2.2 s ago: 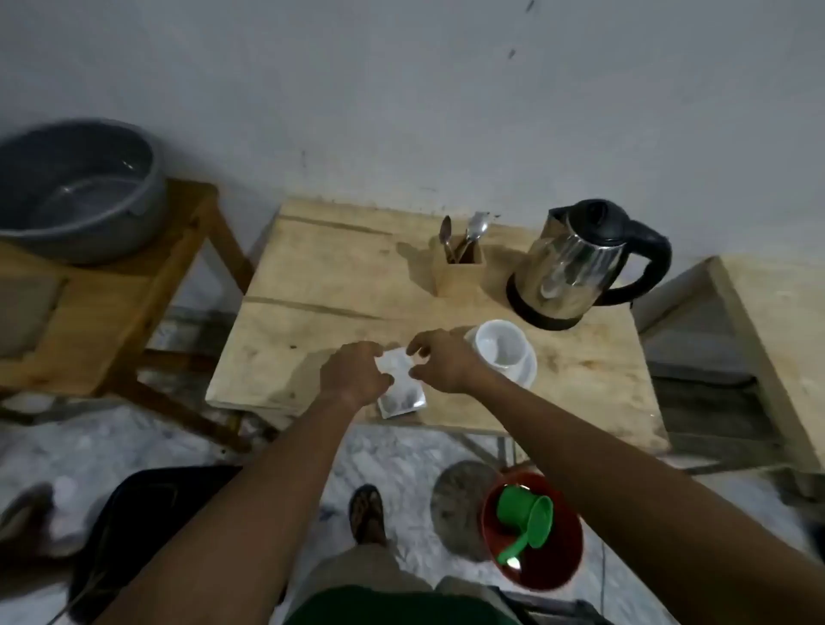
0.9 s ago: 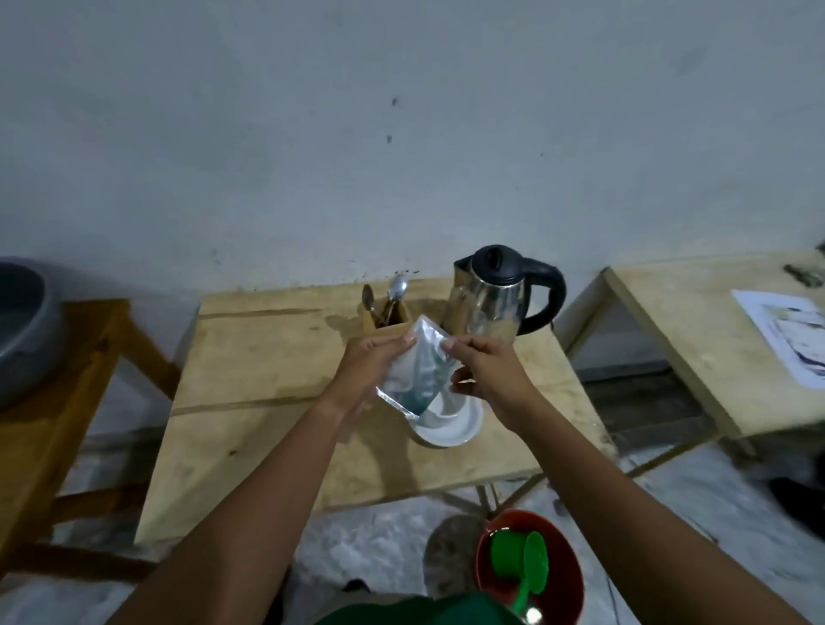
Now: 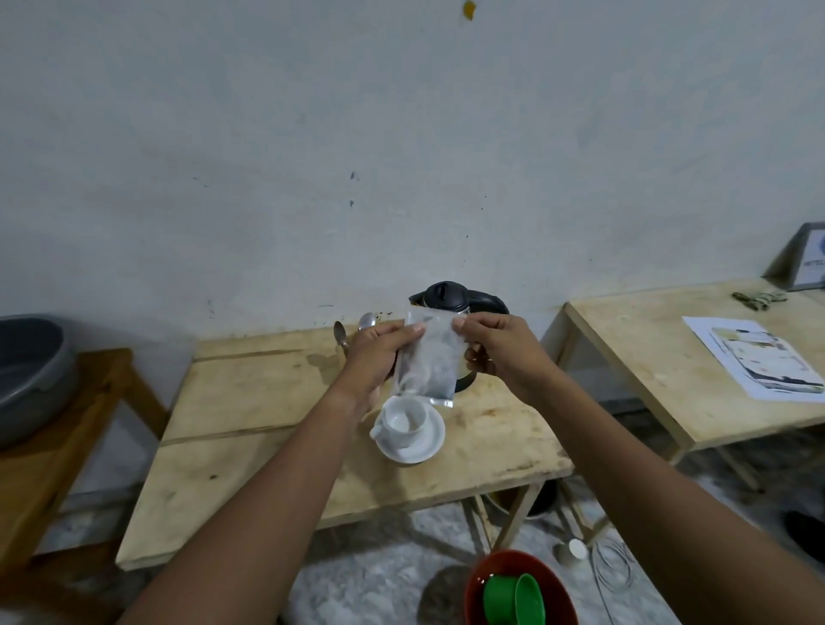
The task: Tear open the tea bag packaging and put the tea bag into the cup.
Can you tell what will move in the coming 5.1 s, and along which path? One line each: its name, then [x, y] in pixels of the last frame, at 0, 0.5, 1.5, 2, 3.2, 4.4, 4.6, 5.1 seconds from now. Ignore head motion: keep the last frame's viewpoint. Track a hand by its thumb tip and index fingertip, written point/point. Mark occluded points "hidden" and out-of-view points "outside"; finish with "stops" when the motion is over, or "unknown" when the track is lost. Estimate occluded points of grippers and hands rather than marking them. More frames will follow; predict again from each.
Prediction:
silver foil tea packet: [429, 356] [416, 330] [414, 350] [396, 336] [385, 336] [381, 306] [378, 301] [375, 296]
left hand: [425, 330]/[430, 333] [395, 324]/[388, 318] [400, 324]/[410, 327] [391, 293]/[401, 311] [387, 301]/[394, 306] [378, 270]/[396, 274] [378, 267]/[389, 274] [378, 264]/[383, 277]
right hand: [454, 322]/[450, 333] [444, 349]/[447, 351] [399, 314]/[400, 314] [396, 291]/[394, 291] [394, 295]/[392, 293] [374, 258]/[372, 262] [376, 254]/[373, 257] [384, 254]/[379, 255]

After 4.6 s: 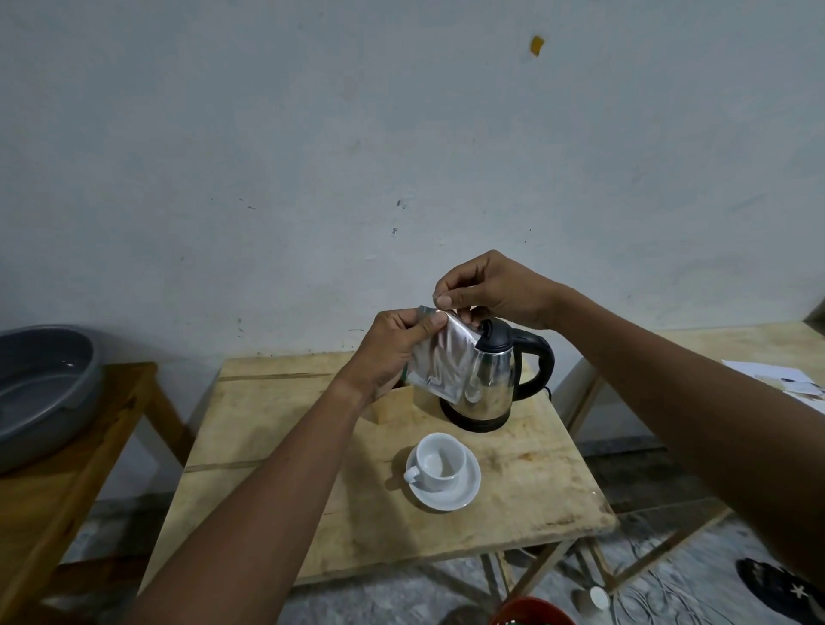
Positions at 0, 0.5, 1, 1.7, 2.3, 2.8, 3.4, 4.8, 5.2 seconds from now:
silver foil tea packet: [442, 354] [437, 348] [418, 347] [403, 363] [441, 420] [459, 443] [484, 447] [457, 449] [452, 447]
thin silver foil strip: hidden [441, 296] [447, 284] [463, 272] [494, 469] hidden hidden [501, 486] [501, 486]
left hand: [443, 318]/[454, 326] [443, 315]/[448, 329] [418, 306]/[429, 317] [415, 336]/[408, 331] [457, 398]/[448, 392] [476, 420]/[466, 415] [479, 430]/[465, 421] [416, 475]/[422, 468] [418, 476]/[420, 465]
right hand: [442, 305]/[439, 308] [450, 304]/[443, 305] [450, 286]/[448, 287] [466, 275]/[464, 280] [491, 462]/[495, 475] [485, 474]/[477, 451] [491, 466]/[497, 467] [481, 432]/[462, 431] [456, 435]/[457, 434]

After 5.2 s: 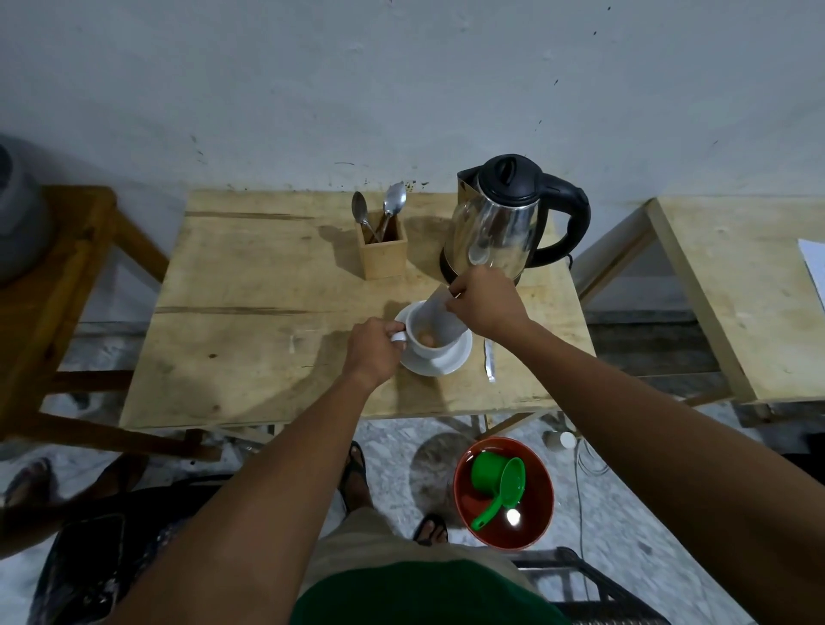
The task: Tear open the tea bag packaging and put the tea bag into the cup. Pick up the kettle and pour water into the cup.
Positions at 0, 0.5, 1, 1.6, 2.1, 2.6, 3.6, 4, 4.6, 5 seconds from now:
silver foil tea packet: [441, 317] [438, 315] [433, 319] [436, 318] [442, 325] [447, 326] [496, 357] stops
right hand: [447, 304]/[449, 303] [442, 293]/[445, 303] [453, 312]/[439, 298] [465, 310]/[462, 320] [465, 317]/[461, 327] [462, 325]/[465, 332] [507, 368]/[507, 365] [499, 374]/[516, 366] [521, 245]/[530, 238] [541, 169]/[542, 177]

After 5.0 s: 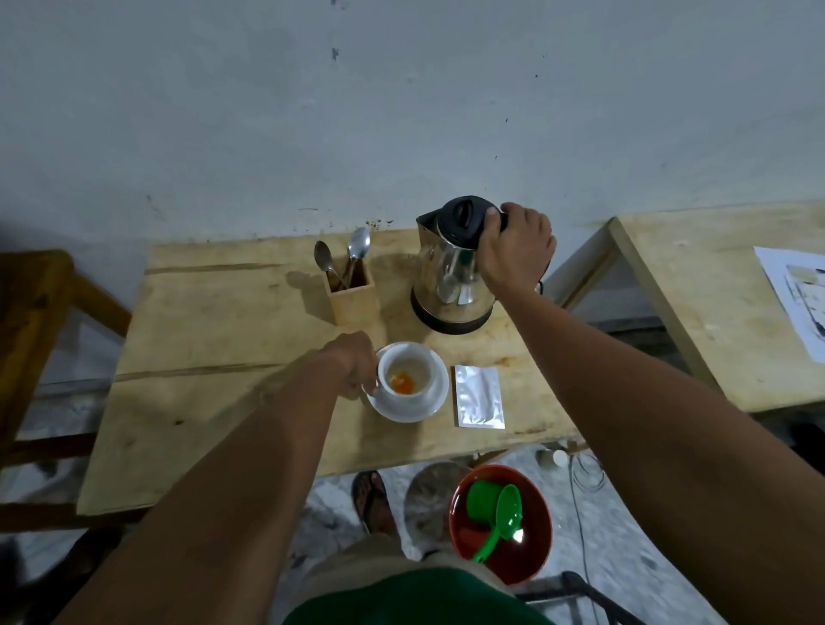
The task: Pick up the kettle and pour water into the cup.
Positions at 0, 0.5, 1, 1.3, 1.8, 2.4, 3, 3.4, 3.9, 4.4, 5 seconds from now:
steel electric kettle with black handle: [458, 265] [458, 263] [456, 265] [461, 262] [497, 352] [499, 358] [496, 355] [500, 352] [505, 348] [511, 347] [514, 344]
right hand: [497, 211]/[499, 216] [495, 200]/[514, 242] [487, 206]/[517, 252] [503, 197]/[528, 254] [478, 274]/[548, 296] [434, 311]/[494, 308] [421, 319]/[477, 307] [425, 316]/[482, 304] [430, 308]/[489, 298] [439, 302]/[499, 293] [444, 298]/[504, 288]

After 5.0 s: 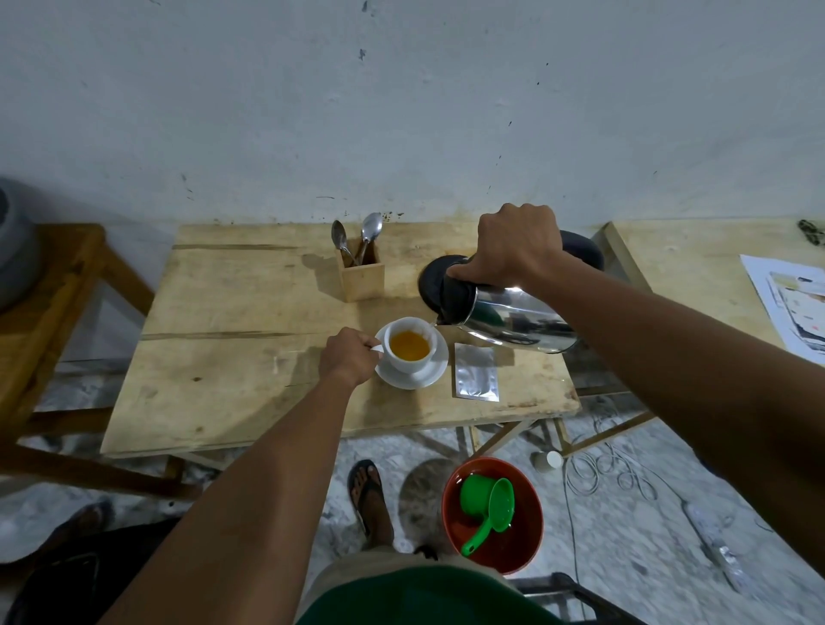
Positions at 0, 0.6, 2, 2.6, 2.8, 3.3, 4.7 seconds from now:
steel electric kettle with black handle: [509, 311] [502, 310] [500, 306] [481, 300] [467, 269] [458, 241] [467, 249]
right hand: [448, 263]/[501, 254] [439, 265]/[489, 254] [433, 261]/[485, 246] [443, 244]/[505, 251] [459, 203]/[511, 234] [494, 189]/[515, 236] [512, 191]/[519, 230]

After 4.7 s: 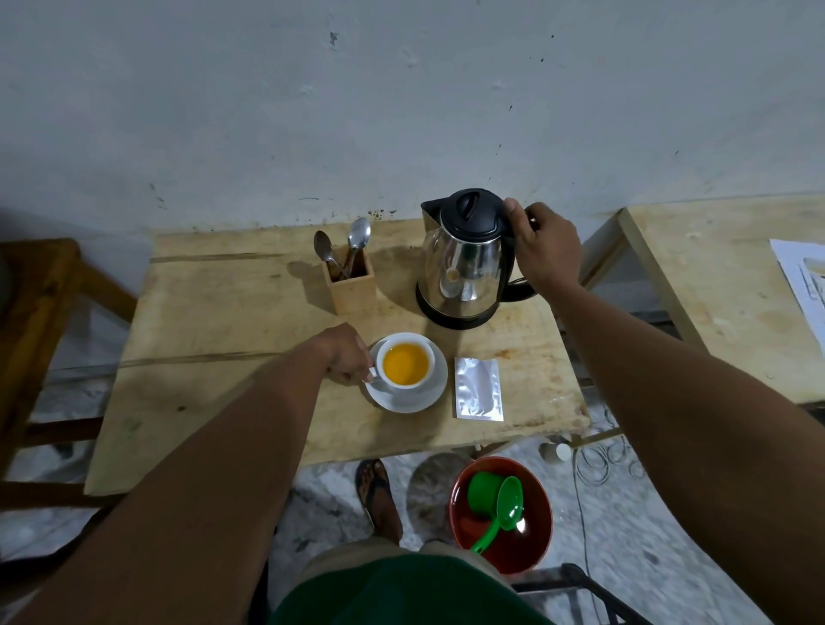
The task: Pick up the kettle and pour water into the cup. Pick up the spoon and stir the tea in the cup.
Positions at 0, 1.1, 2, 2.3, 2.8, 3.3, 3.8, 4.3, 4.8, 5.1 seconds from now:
metal spoon: [326, 251] [326, 250] [389, 253] [417, 342] [410, 359] [409, 357] [412, 363] [411, 368] [404, 354] [409, 369]
right hand: [513, 196]/[522, 238] [340, 258]/[342, 261] [400, 271]/[397, 268] [437, 339]/[437, 345] [437, 364]/[439, 358] [436, 351]/[430, 347] [445, 353]/[441, 355] [437, 359]/[431, 360] [446, 342]/[433, 343] [442, 357]/[428, 354]

